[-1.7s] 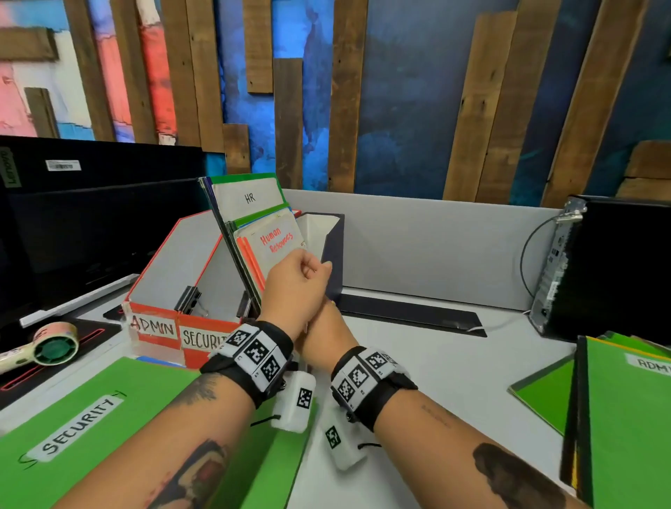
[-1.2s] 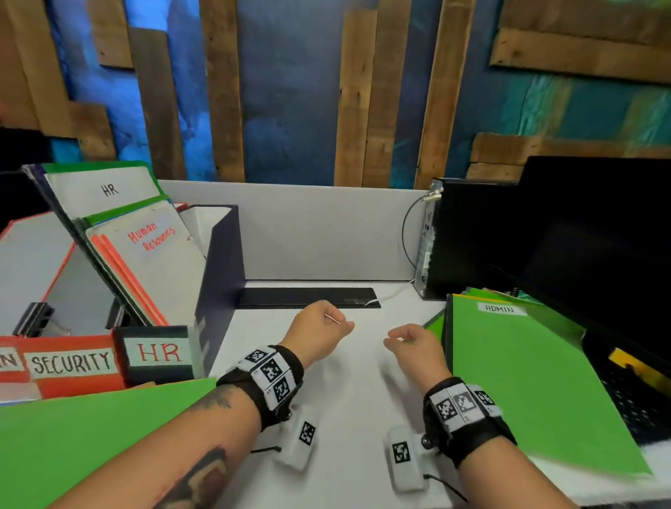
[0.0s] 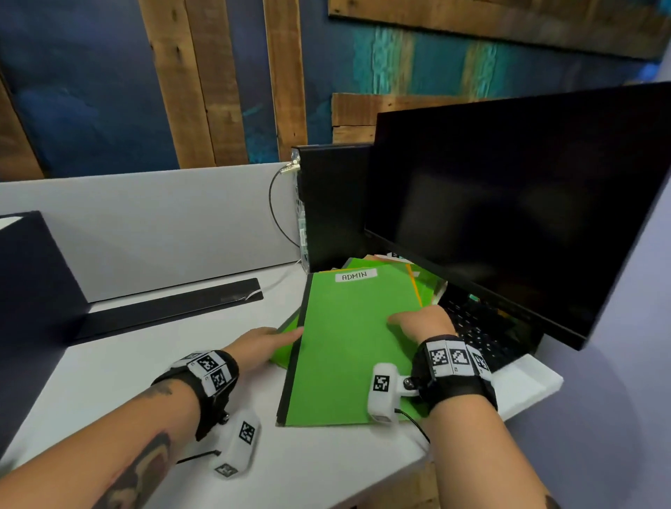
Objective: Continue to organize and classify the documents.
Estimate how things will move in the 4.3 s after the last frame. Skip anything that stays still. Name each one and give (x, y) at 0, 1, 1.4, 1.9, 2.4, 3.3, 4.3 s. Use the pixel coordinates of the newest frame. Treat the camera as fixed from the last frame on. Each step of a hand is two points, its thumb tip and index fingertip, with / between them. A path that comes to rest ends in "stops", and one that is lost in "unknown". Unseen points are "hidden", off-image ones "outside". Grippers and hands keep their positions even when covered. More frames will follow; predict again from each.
large green ADMIN folder: (354, 344) (300, 367) (267, 384) (184, 399) (177, 424) (174, 333) (250, 292)
yellow ADMIN folder: (414, 285) (354, 291) (326, 302) (276, 422) (286, 394) (290, 348) (118, 320)
small green admin notebooks: (286, 341) (381, 291) (353, 295) (322, 315) (332, 314) (313, 229) hidden
stack with blue ADMIN notebook: hidden (412, 283) (364, 284) (301, 284) (294, 286) (181, 138) hidden
white ADMIN booklets with orange spines: hidden hidden hidden (365, 292) (367, 298) (328, 140) hidden
left hand: (303, 325)/(281, 332) (258, 347)/(240, 348) (223, 364)/(204, 365) (139, 378)/(111, 377) (136, 384)/(112, 395) (154, 280)/(143, 256) (166, 262)/(161, 250)
right hand: (386, 323)/(410, 329) (342, 325)/(362, 331) (319, 345)/(322, 345) (296, 357)/(288, 357) (308, 352)/(315, 340) (300, 266)/(307, 236) (315, 266)/(344, 250)

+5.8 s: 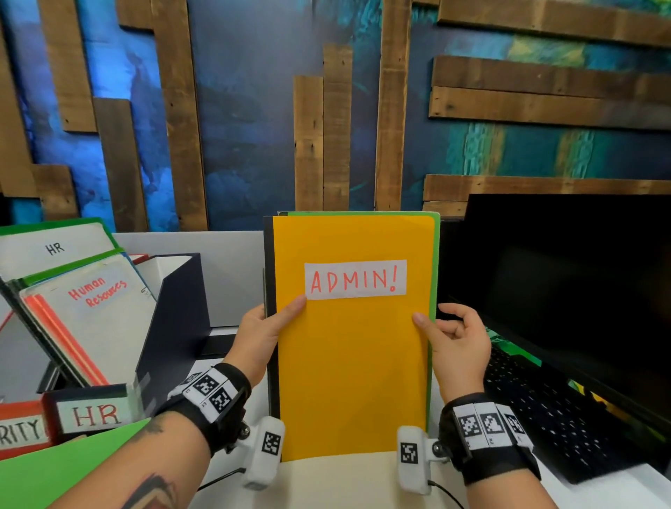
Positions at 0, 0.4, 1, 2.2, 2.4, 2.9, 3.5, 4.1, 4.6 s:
large green ADMIN folder: (432, 283) (351, 214) (347, 214) (311, 237) (352, 240) (350, 247) (317, 250) (316, 242) (326, 243)
yellow ADMIN folder: (351, 336) (350, 338) (349, 338) (437, 296) (454, 261) (399, 213) hidden hidden hidden
small green admin notebooks: hidden hidden hidden (314, 344) (344, 372) (348, 380) (348, 378) (357, 361) (361, 355)
white ADMIN booklets with orange spines: hidden hidden hidden (230, 302) (233, 302) (240, 303) (249, 303) (236, 307) (247, 324)
left hand: (302, 300)/(300, 290) (302, 303)/(295, 292) (302, 304)/(293, 295) (267, 301)/(263, 290) (281, 303)/(285, 294) (300, 312)/(294, 301) (276, 296)/(276, 317) (264, 289)/(257, 320) (283, 297)/(285, 310)
right hand: (418, 315)/(441, 305) (404, 316)/(430, 313) (391, 311)/(426, 281) (452, 306)/(447, 306) (449, 301)/(438, 307) (437, 303)/(412, 308) (394, 324)/(427, 311) (404, 322)/(434, 308) (302, 328)/(309, 264)

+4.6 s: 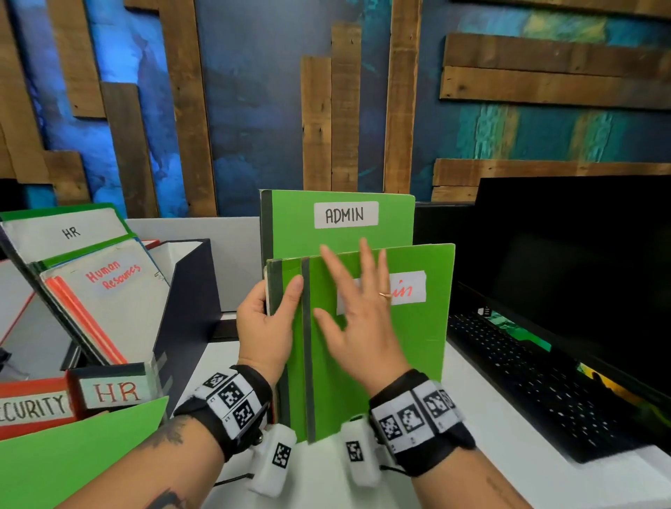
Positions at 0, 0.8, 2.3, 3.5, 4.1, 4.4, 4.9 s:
large green ADMIN folder: (338, 226) (315, 235) (282, 235) (324, 224) (318, 222) (312, 225) (335, 224)
small green admin notebooks: (372, 336) (351, 365) (370, 180) (316, 258) (291, 280) (310, 261) (316, 273)
stack with blue ADMIN notebook: hidden (303, 360) (343, 377) (333, 392) (348, 368) (352, 356) (351, 353)
white ADMIN booklets with orange spines: (260, 305) (278, 331) (278, 346) (303, 310) (313, 274) (428, 197) (500, 157)
left hand: (295, 279)/(296, 292) (290, 291)/(291, 283) (320, 309)/(316, 288) (339, 349)/(313, 303) (344, 353)/(318, 306) (333, 342)/(322, 310) (322, 341)/(323, 308)
right hand: (314, 309)/(322, 246) (306, 296)/(331, 274) (311, 225)/(303, 181) (308, 303)/(330, 296) (288, 252)/(361, 265) (342, 214)/(375, 220) (394, 194)/(391, 209)

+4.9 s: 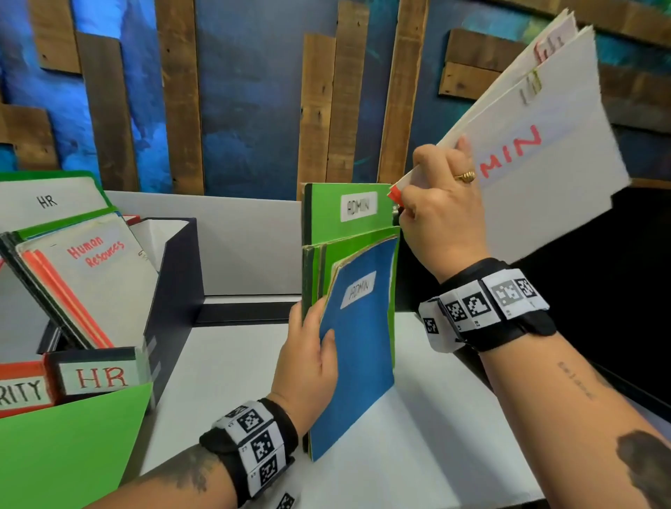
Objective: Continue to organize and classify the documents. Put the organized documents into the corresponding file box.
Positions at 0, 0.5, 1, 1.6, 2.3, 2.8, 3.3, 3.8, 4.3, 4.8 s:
large green ADMIN folder: (348, 212) (334, 216) (372, 213) (365, 213) (369, 214) (349, 206) (184, 95) outside hidden outside
small green admin notebooks: (325, 260) (303, 265) (375, 241) (364, 244) (368, 243) (347, 235) (200, 132) outside hidden outside
stack with blue ADMIN notebook: (359, 341) (317, 302) (365, 253) (360, 251) (364, 252) (347, 242) (210, 141) outside hidden outside
white ADMIN booklets with orange spines: (524, 157) (360, 361) (364, 341) (365, 342) (356, 344) (343, 338) (236, 249) (63, 135) outside outside
left hand: (329, 329)/(331, 295) (360, 340)/(333, 289) (337, 328)/(321, 280) (340, 312)/(324, 292) (346, 324)/(331, 303) (326, 318)/(319, 304) (202, 252)/(189, 237) (43, 254)/(10, 232) outside outside
right hand: (414, 186)/(408, 201) (314, 299)/(336, 308) (402, 267)/(458, 267) (424, 286)/(421, 289) (405, 300)/(415, 295) (391, 305)/(388, 331) (273, 291)/(235, 295) (71, 230)/(43, 238) outside outside

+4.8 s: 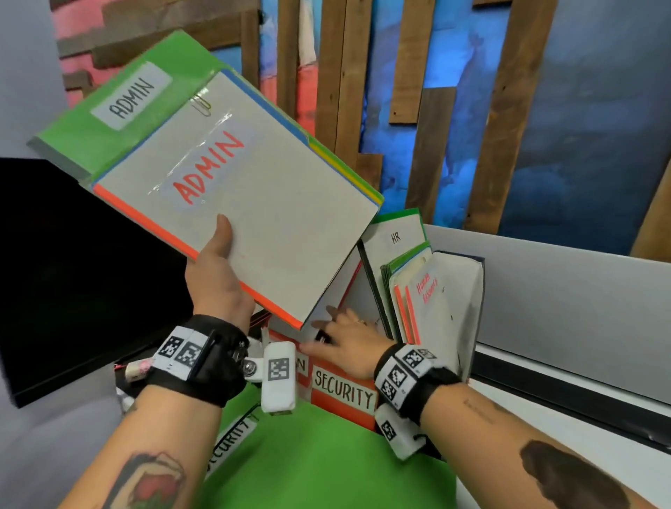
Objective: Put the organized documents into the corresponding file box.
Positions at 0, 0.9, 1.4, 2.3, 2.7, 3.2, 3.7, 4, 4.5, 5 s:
large green ADMIN folder: (136, 105) (179, 157) (262, 182) (276, 221) (284, 214) stops
small green admin notebooks: (157, 124) (213, 176) (279, 199) (292, 237) (291, 240) hidden hidden hidden hidden hidden
stack with blue ADMIN notebook: (163, 128) (214, 179) (280, 202) hidden hidden hidden hidden hidden hidden hidden
white ADMIN booklets with orange spines: (239, 194) (278, 232) (319, 255) (324, 285) (297, 343) stops
green SECURITY folder: (320, 462) (320, 462) (320, 462) (320, 462) (320, 462) (319, 484) (325, 486) (326, 480) (337, 464) (338, 428)
stack with brown SECURITY notebook: hidden hidden hidden hidden hidden hidden outside outside (225, 508) (238, 501)
left hand: (229, 218)/(223, 217) (255, 242)/(247, 243) (289, 263)/(283, 262) (298, 324)/(257, 302) (318, 356)/(268, 355) (232, 420)/(193, 428) (199, 453)/(131, 474) (211, 458)/(169, 469) (224, 423)/(226, 415) (253, 416)/(269, 356)
right hand: (307, 351)/(310, 322) (322, 381)/(314, 327) (324, 364)/(324, 309) (322, 380)/(323, 313) (319, 391)/(316, 368) outside/(369, 474) outside/(382, 486) outside/(381, 488) outside/(379, 487) outside/(426, 492)

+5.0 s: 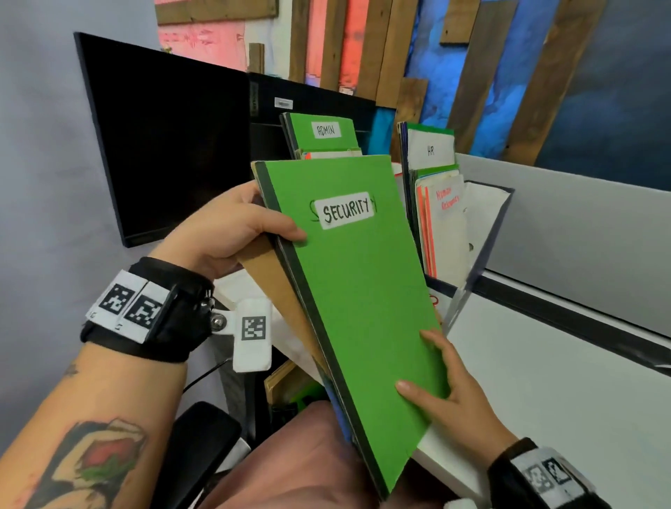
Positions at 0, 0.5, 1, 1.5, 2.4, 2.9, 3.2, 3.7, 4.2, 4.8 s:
green SECURITY folder: (356, 304) (439, 293) (644, 296) outside outside outside outside (576, 172) (564, 178) (605, 208)
orange security book: hidden hidden (544, 179) (580, 293) (661, 373) (661, 379) outside outside outside outside
stack with brown SECURITY notebook: (283, 299) (338, 311) (494, 279) (539, 280) (533, 252) (542, 264) (530, 265) (540, 302) (630, 383) (638, 359)
left hand: (297, 237)/(310, 205) (384, 244)/(396, 196) (585, 212)/(593, 187) (591, 295)/(579, 289) (571, 286)/(569, 273) (590, 318)/(578, 278) (592, 299)/(567, 261) (573, 306)/(557, 266) (579, 303)/(574, 272) (583, 307)/(583, 275)
right hand: (400, 394)/(419, 334) (506, 348)/(531, 300) outside outside outside outside outside outside outside outside

